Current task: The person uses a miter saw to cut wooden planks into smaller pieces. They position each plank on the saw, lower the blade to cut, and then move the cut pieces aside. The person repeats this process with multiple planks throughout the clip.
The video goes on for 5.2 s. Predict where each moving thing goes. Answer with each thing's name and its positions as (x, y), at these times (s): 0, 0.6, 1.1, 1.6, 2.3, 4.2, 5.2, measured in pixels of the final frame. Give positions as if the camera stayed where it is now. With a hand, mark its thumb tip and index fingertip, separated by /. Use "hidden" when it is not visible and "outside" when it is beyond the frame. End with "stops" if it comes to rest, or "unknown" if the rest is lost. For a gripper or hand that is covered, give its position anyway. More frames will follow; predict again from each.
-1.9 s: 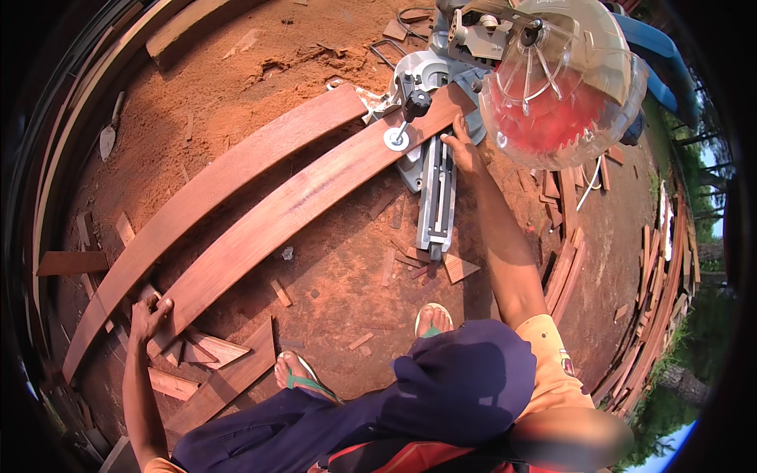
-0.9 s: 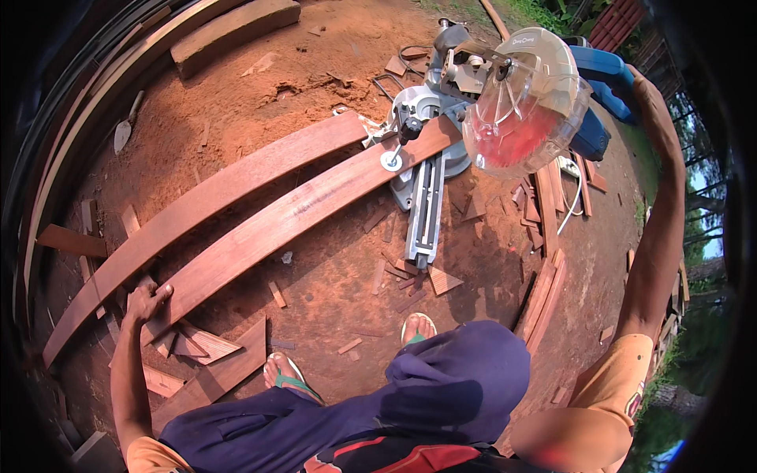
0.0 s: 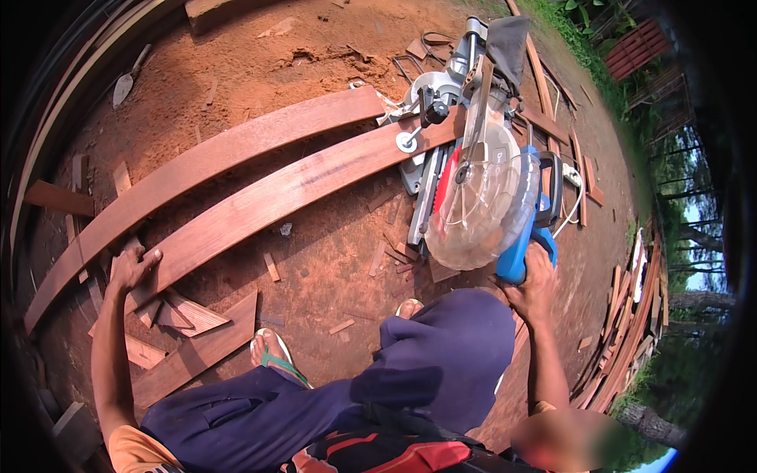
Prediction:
miter saw with blue handle: (479, 177) (476, 176) (480, 154) (479, 143) (479, 125) (486, 83) (486, 83)
left hand: (158, 252)/(143, 264) (158, 253)/(144, 264) (157, 255)/(144, 264) (158, 256)/(144, 264) (159, 257)/(143, 264) (153, 248)/(141, 259) (464, 369)/(468, 354)
right hand: (495, 277)/(518, 249) (505, 269)/(520, 260) (514, 238)/(526, 216) (518, 218)/(530, 204) (521, 184)/(531, 174) (439, 256)/(435, 247) (458, 124)/(464, 127)

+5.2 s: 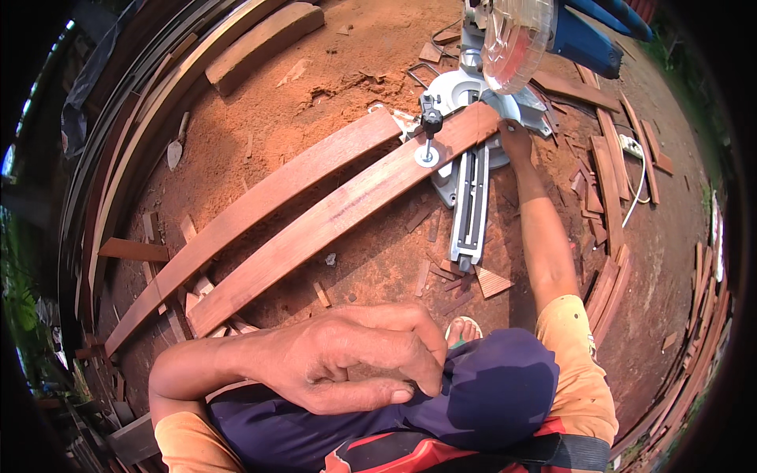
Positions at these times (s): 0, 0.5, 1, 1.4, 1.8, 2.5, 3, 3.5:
reddish wooden plank: (343, 209) (343, 209) (289, 251) (289, 245) (281, 250) (284, 249) (279, 256) (275, 248)
triangular wood offcut: (488, 121) (532, 260) hidden hidden hidden hidden hidden hidden
left hand: (405, 407)/(422, 392) (292, 316)/(290, 292) (348, 238)/(312, 204) (344, 228)/(315, 198) (357, 231)/(330, 204) (350, 214)/(327, 205) (392, 346)/(388, 335) (342, 225)/(305, 200)
right hand: (497, 119)/(507, 120) (538, 210)/(551, 210) (484, 84)/(489, 79) (489, 75)/(498, 72) (492, 79)/(501, 75) (479, 88)/(488, 84) (469, 100)/(442, 90) (475, 86)/(467, 79)

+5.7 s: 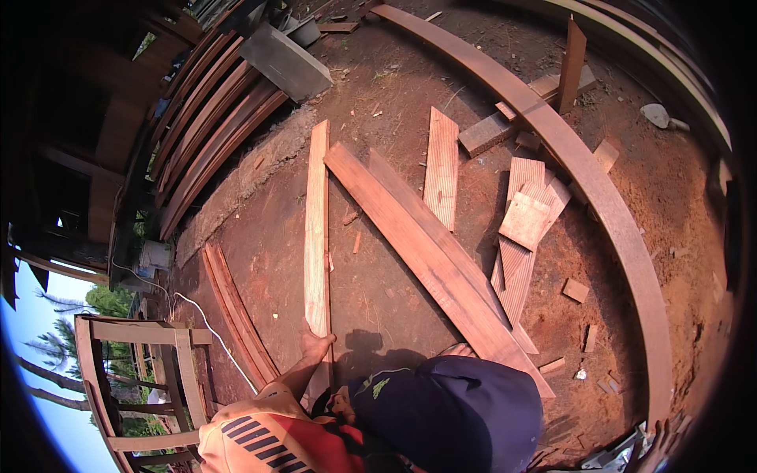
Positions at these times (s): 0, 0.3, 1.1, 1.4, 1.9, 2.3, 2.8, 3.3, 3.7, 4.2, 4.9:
reddish wooden plank: (432, 263) (432, 263) (432, 263) (432, 263) (432, 263) (432, 263) (432, 263) (432, 263) (432, 263) (439, 276) (438, 295)
pale tapered wooden plank: (317, 236) (270, 266) (479, 197) (517, 237) (517, 249) (502, 262) (557, 339) (566, 333) (559, 321) (564, 336) (564, 336)
left hand: (334, 339)/(306, 321) (244, 306)/(276, 298) (471, 194)/(500, 177) (532, 267)/(546, 252) (539, 298)/(550, 290) (423, 146)/(437, 157) (490, 218)/(498, 217) (550, 282)/(552, 275) (573, 330)/(573, 325) (529, 392)/(542, 355) (471, 388)/(511, 373)
right hand: (639, 444)/(661, 424) (639, 431)/(658, 411) (599, 463)/(622, 439) (565, 449)/(581, 429) (572, 399)/(565, 385) (554, 417)/(553, 399) outside/(585, 469) unknown

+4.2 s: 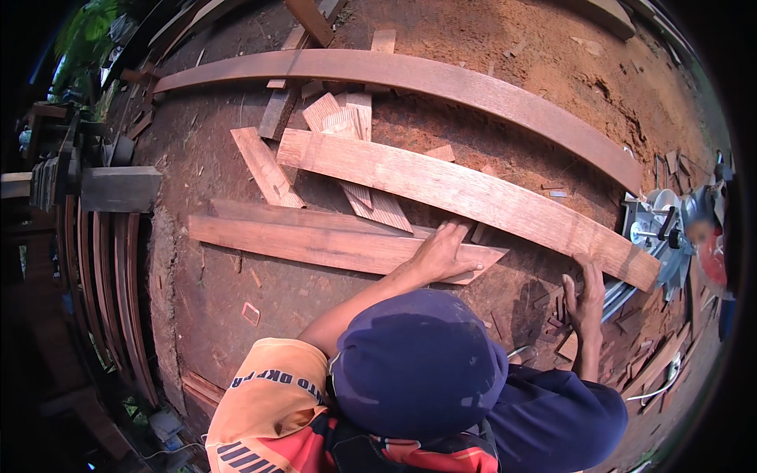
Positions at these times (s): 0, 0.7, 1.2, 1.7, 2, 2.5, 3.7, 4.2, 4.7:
reddish wooden plank: (337, 250) (340, 265) (289, 255) stops
pale tapered wooden plank: (473, 195) (473, 195) (473, 195) (497, 204) (499, 208) (496, 180) (506, 176) (503, 185) (496, 201)
left hand: (482, 268)/(466, 231) (433, 308)/(452, 267) (338, 296)/(347, 245) (522, 256)/(543, 197) (535, 251)/(560, 197) (543, 230)/(562, 171) (511, 213)/(532, 153) (524, 215)/(543, 155) (523, 224)/(547, 161)
right hand: (570, 276)/(579, 257) (550, 293)/(562, 267) (563, 297)/(575, 275) (682, 224)/(688, 232) (663, 225)/(665, 225) (666, 241)/(664, 223) (618, 260)/(643, 256) (622, 264)/(651, 258) (627, 268)/(654, 258)

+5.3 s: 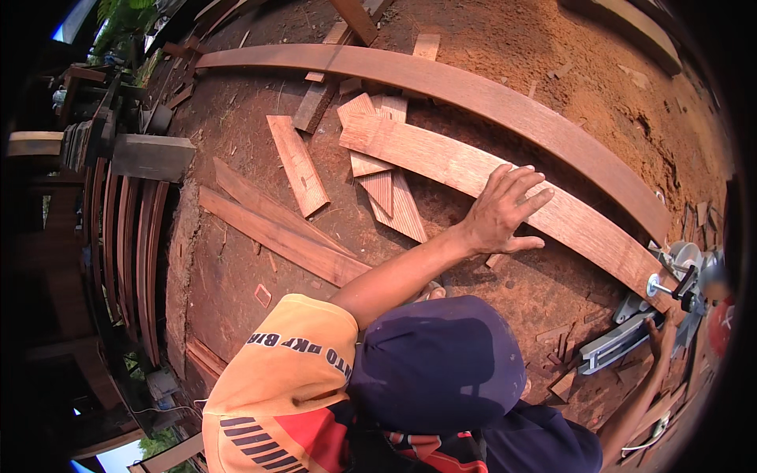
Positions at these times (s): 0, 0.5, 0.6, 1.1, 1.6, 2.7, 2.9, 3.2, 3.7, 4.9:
reddish wooden plank: (296, 248) (296, 248) (296, 248) (296, 248) (296, 248) (296, 248) (248, 248) (244, 264) (257, 248) (283, 262)
pale tapered wooden plank: (515, 195) (532, 192) (530, 192) (527, 173) stops
dark plank with angled ends: (274, 213) (274, 213) (274, 213) (274, 213) (274, 213) (274, 213) (274, 213) (274, 213) (274, 213) (254, 209)
left hand: (538, 248)/(549, 194) (349, 185)/(329, 175) (341, 181)/(325, 172) (456, 304)/(464, 296) (470, 340)/(476, 333) (396, 254)/(381, 227) (390, 272)/(377, 252) (369, 307)/(357, 285) (382, 265)/(360, 252) (298, 242)/(290, 238)
right hand: (649, 324)/(672, 307) (650, 325)/(663, 304) (652, 319)/(664, 304) (567, 377)/(581, 367) (509, 390)/(524, 383) (572, 312)/(579, 296) (572, 290)/(575, 271) (558, 293)/(561, 275) (559, 302)/(560, 287) (555, 324)/(556, 313)

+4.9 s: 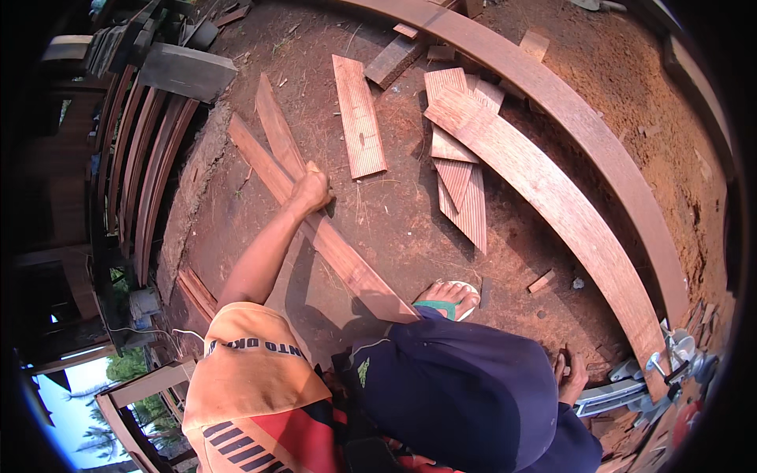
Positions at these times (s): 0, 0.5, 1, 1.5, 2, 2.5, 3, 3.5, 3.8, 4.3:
reddish wooden plank: (317, 227) (302, 225) (302, 225) (302, 225) (302, 225) (302, 225) (302, 225) hidden hidden hidden
pale tapered wooden plank: (565, 213) (565, 213) (567, 202) (567, 196) (567, 198) (562, 198) (568, 222) (570, 207) (578, 202) (572, 201)
small pale wood block: hidden hidden (384, 136) (438, 145) (447, 144) (437, 147) hidden hidden hidden hidden
left hand: (326, 199)/(317, 193) (314, 183)/(302, 155) (398, 143)/(370, 122) (449, 160)/(424, 134) (459, 158)/(430, 134) (458, 158)/(418, 124) (470, 175)/(464, 111) (481, 166)/(503, 112) (474, 147)/(493, 98) (433, 126)/(420, 84)
right hand: (560, 355)/(564, 346) (586, 338)/(591, 324) (581, 289)/(621, 228) (585, 268)/(620, 220) (585, 267)/(620, 221) (582, 269)/(616, 223) (578, 276)/(619, 252) (619, 366)/(637, 374) (626, 359)/(649, 360) (623, 358)/(650, 363)

